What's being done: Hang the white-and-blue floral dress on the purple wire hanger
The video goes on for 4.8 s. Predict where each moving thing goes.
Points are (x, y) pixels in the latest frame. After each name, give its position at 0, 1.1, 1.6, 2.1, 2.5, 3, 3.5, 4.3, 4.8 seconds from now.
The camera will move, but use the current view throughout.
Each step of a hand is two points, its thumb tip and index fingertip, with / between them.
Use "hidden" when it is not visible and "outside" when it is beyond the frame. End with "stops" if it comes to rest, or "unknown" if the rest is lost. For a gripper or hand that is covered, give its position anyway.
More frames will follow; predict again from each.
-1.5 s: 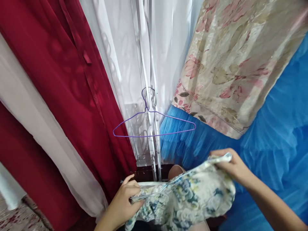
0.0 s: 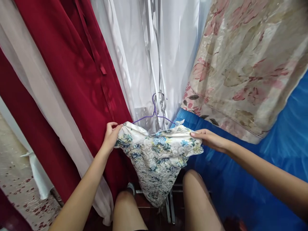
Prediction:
white-and-blue floral dress: (156, 157) (130, 191) (162, 158) (160, 160) (167, 165) (170, 165) (169, 167) (171, 157) (169, 159)
purple wire hanger: (156, 122) (146, 159) (171, 115) (165, 123) (166, 127) (170, 125) stops
right hand: (191, 134)/(188, 139) (181, 164)/(177, 141) (204, 135)/(201, 121) (201, 142)/(197, 122) (198, 200)/(182, 194) (175, 190)/(180, 200) (180, 196)/(184, 205) (178, 196)/(180, 206) (172, 130)/(172, 133)

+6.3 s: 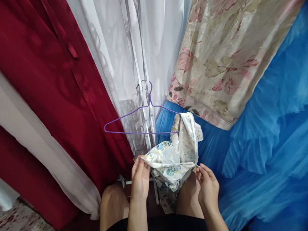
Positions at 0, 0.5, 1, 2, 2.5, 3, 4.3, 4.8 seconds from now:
white-and-blue floral dress: (176, 157) (189, 197) (177, 199) (153, 146) (152, 150) (150, 156) hidden hidden
purple wire hanger: (149, 118) (149, 118) (149, 118) (150, 107) (149, 109) (147, 112) hidden hidden
left hand: (143, 159)/(145, 158) (179, 186)/(185, 188) (132, 187)/(125, 188) unknown

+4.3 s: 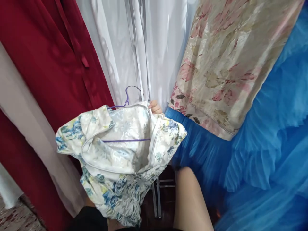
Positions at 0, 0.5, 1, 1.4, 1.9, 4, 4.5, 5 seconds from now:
white-and-blue floral dress: hidden hidden (140, 169) (142, 164) (148, 158) (166, 187) (163, 193) (185, 190)

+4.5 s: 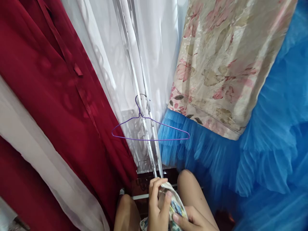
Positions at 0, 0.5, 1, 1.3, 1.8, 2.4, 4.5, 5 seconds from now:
white-and-blue floral dress: (171, 207) (195, 201) (168, 157) (160, 166) (149, 158) (150, 162) (148, 162) (146, 168)
purple wire hanger: (148, 128) (148, 128) (148, 128) (148, 128) (139, 123) (141, 120) (151, 126) (149, 132)
left hand: (167, 191)/(166, 181) (165, 213)/(168, 214) (155, 152)/(154, 154) (136, 158)/(137, 160) (102, 138)/(107, 134) (117, 131)/(119, 130) unknown

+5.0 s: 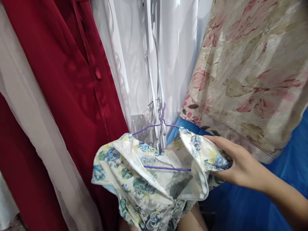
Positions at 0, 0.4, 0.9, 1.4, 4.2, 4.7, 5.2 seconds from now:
white-and-blue floral dress: (156, 183) (161, 183) (165, 185) (168, 174) outside outside outside
purple wire hanger: (162, 141) (168, 141) stops
right hand: (214, 161)/(201, 137) (180, 200)/(179, 203) (180, 212)/(181, 228) (176, 226)/outside (189, 216)/(183, 210) unknown

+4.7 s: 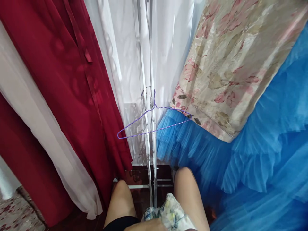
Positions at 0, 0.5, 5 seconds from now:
white-and-blue floral dress: (171, 215) (154, 192) hidden
left hand: outside (121, 173)/(122, 169) unknown

